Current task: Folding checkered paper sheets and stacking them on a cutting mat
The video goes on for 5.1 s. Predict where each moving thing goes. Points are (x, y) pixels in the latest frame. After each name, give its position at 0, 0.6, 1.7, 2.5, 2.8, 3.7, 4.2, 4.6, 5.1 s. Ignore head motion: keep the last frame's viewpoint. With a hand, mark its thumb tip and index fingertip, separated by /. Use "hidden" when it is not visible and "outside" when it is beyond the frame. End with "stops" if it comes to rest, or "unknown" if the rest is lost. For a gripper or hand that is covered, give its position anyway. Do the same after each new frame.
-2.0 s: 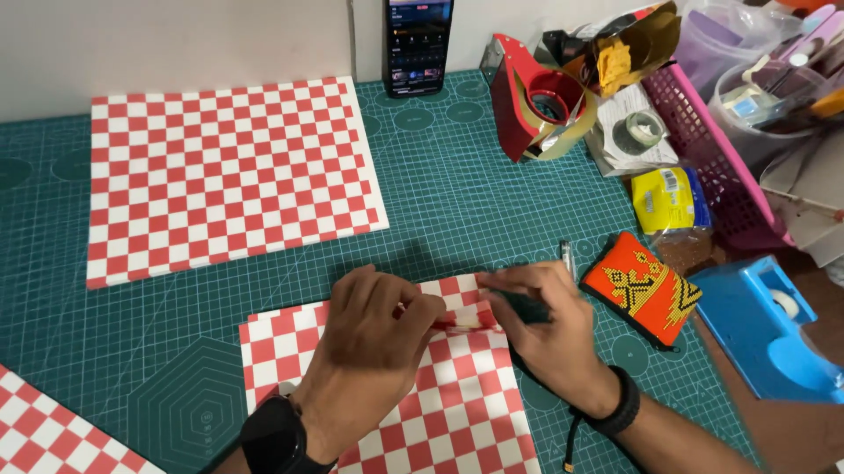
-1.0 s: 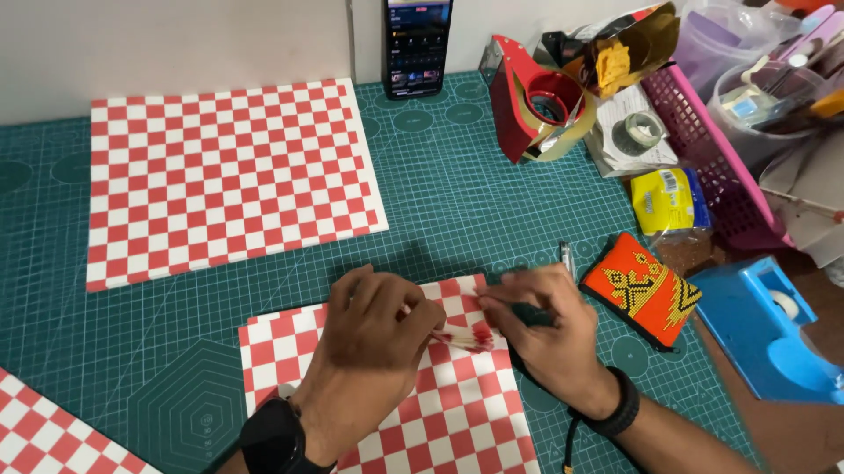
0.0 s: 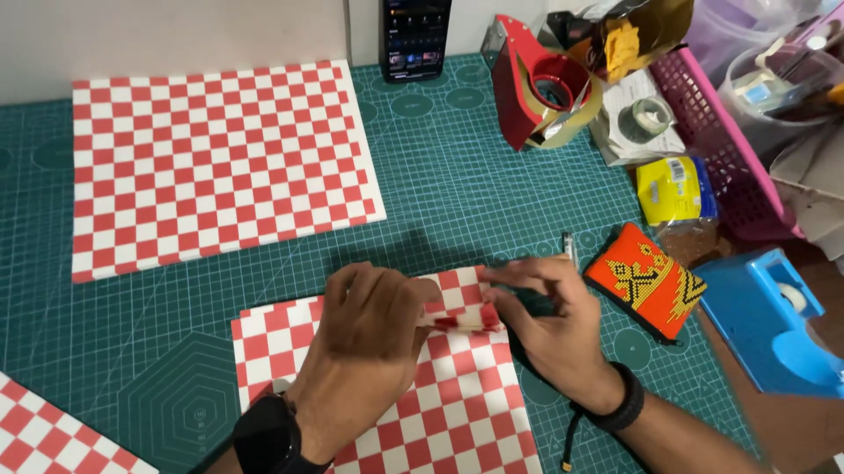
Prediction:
red and white checkered paper sheets: (425, 398) (426, 396) (425, 395) (428, 402) (418, 412) (428, 441) (464, 397) (461, 341) (394, 316)
left hand: (412, 309)/(430, 307) (416, 306)/(427, 315) (417, 321)/(424, 317) (424, 315)/(432, 317) (423, 320)/(441, 299) (416, 351)/(431, 357) outside unknown
right hand: (490, 295)/(517, 274) (491, 291)/(515, 268) (494, 295)/(515, 274) (494, 357)/(527, 319) (494, 347)/(531, 328) (528, 380)/(504, 340) (523, 372)/(500, 343) (582, 351)/(558, 315) (554, 301)/(505, 248)

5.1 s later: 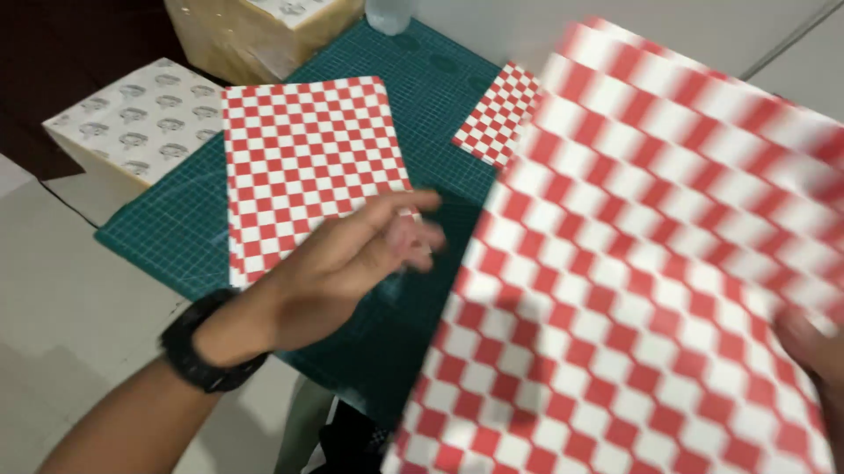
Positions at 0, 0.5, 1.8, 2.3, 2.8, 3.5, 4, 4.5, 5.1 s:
red and white checkered paper sheets: (640, 283) (344, 191) (324, 181) (324, 132) (334, 64) (345, 6) (354, 18) (351, 21) (348, 23)
left hand: (402, 222)/(432, 198) (260, 195)/(266, 176) (253, 91)/(219, 51) (236, 38)/outside (245, 135)/(235, 112) (245, 28)/(214, 16) (268, 51)/(239, 28) (264, 33)/outside (257, 36)/outside
right hand: (803, 327)/(768, 289) (393, 129)/(395, 112) (393, 145)/(397, 137) (402, 97)/(398, 89) (435, 38)/(437, 21) (440, 34)/(462, 12) (438, 54)/(477, 7) (444, 49)/(467, 13) (442, 54)/(469, 13)

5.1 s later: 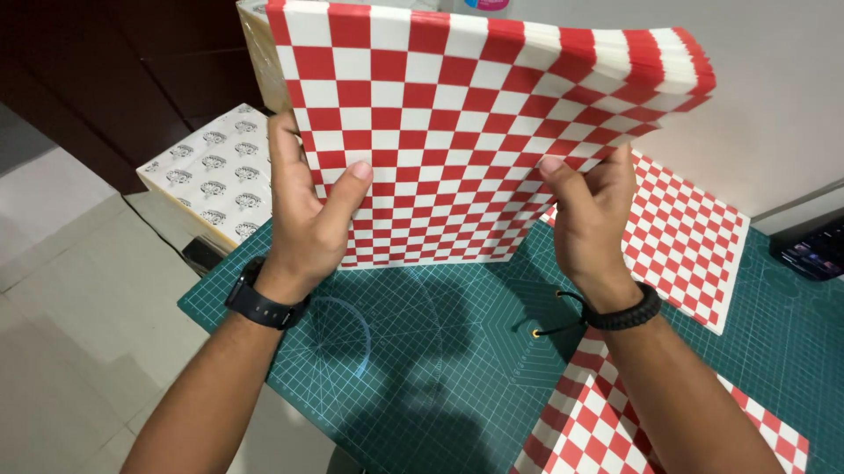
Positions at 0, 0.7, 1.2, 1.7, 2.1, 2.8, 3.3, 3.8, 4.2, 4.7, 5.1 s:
red and white checkered paper sheets: (455, 132) (589, 111) (696, 162) (780, 142) (710, 184) (546, 245) (583, 242) (723, 190) (664, 197) (632, 210) (651, 213)
left hand: (367, 160)/(338, 112) (302, 16)/(312, 41) unknown
right hand: (547, 155)/(580, 111) outside outside outside/(786, 224) (841, 283)/outside (659, 290)/(670, 293) (742, 309)/(722, 269) outside (774, 232)/(767, 213) (719, 241)/(714, 231) (735, 244)/(726, 237)

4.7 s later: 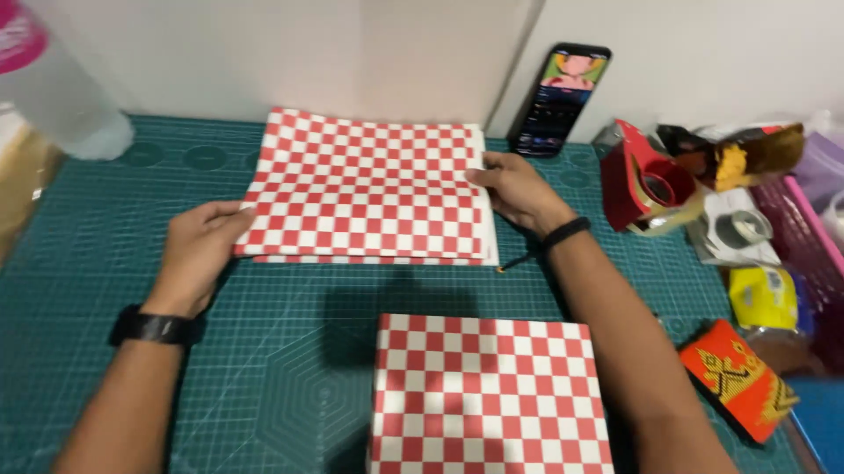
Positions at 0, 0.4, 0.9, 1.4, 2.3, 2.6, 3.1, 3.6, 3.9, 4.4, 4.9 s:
left hand: (257, 214)/(253, 204) (279, 218)/(270, 206) (362, 266)/(369, 234) (364, 266)/(369, 240) (364, 267)/(368, 238) (364, 264)/(364, 230) (366, 263)/(360, 230) (367, 266)/(352, 226) (367, 274)/(343, 220) (270, 273)/(238, 182) (257, 267)/(233, 182)
right hand: (459, 171)/(456, 159) (463, 172)/(459, 166) (461, 171)/(457, 165) (463, 171)/(459, 165) (473, 181)/(481, 168) (466, 271)/(467, 236) (468, 275)/(460, 238) (464, 278)/(460, 233) (454, 238)/(462, 216) (484, 186)/(488, 174) (486, 189)/(488, 170)

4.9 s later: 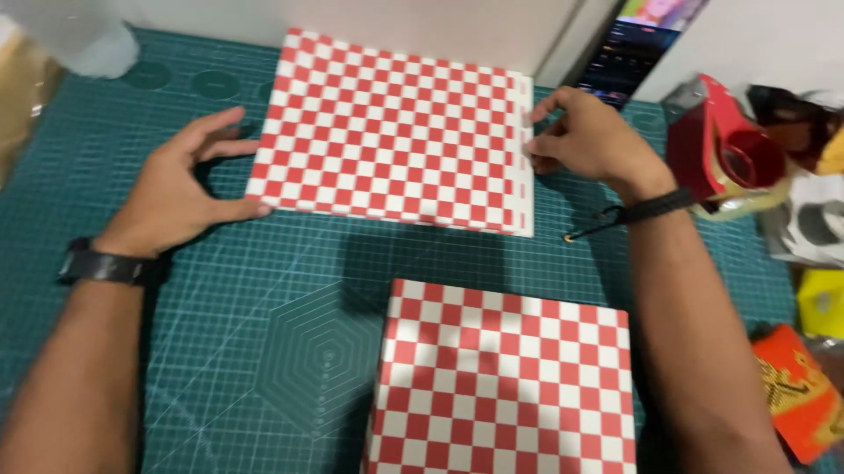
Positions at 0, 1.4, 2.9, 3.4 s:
red and white checkered paper sheets: (396, 136) (383, 137) stops
left hand: (264, 210)/(241, 110) (260, 208)/(250, 125) (236, 161)/(230, 131) (239, 167)/(236, 130)
right hand: (530, 145)/(535, 122) (502, 232)/(497, 190) (835, 134)/outside outside

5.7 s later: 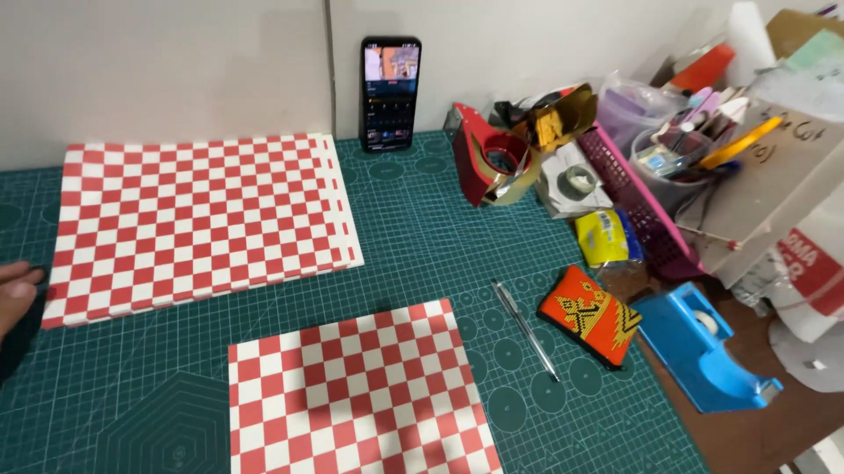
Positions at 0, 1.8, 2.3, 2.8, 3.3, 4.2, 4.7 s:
left hand: (30, 288)/(27, 268) (39, 288)/(37, 265) outside/(10, 289) (307, 348)/(317, 370) (400, 333)/(403, 305) (406, 334)/(402, 304) (402, 328)/(402, 300)

